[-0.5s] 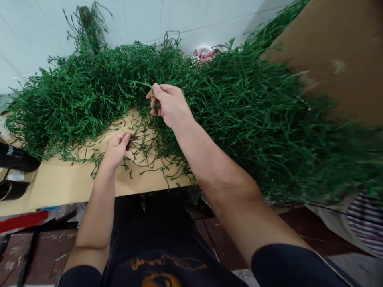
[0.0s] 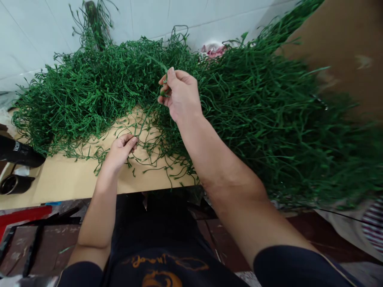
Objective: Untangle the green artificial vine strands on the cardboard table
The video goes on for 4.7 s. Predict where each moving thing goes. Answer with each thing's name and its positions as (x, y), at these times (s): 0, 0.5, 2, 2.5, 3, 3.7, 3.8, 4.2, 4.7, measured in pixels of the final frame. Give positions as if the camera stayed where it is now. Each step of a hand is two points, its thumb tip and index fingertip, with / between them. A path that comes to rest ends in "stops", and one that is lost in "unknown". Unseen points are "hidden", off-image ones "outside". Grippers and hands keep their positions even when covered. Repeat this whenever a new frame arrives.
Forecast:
green artificial vine strand: (163, 84) (168, 78) (190, 50) hidden hidden hidden hidden hidden hidden
tangled green artificial vine sprig: (101, 158) (101, 158) (101, 158) (105, 160) (108, 161) (118, 142) (127, 142) (133, 142) (140, 148)
left hand: (136, 137)/(136, 143) (131, 130)/(132, 137) (146, 140)/(149, 142) (166, 147)/(170, 144) (153, 167)/(156, 166) (110, 136)/(108, 138) (110, 135)/(111, 142) (115, 141)/(115, 145) (134, 147)/(132, 150)
right hand: (172, 61)/(162, 85) (172, 55)/(162, 83) (185, 59)/(195, 63) (82, 176)/(77, 169) (115, 153)/(113, 152) (108, 130)/(111, 130) (110, 129)/(115, 131) (121, 131)/(126, 135) (119, 141)/(128, 139)

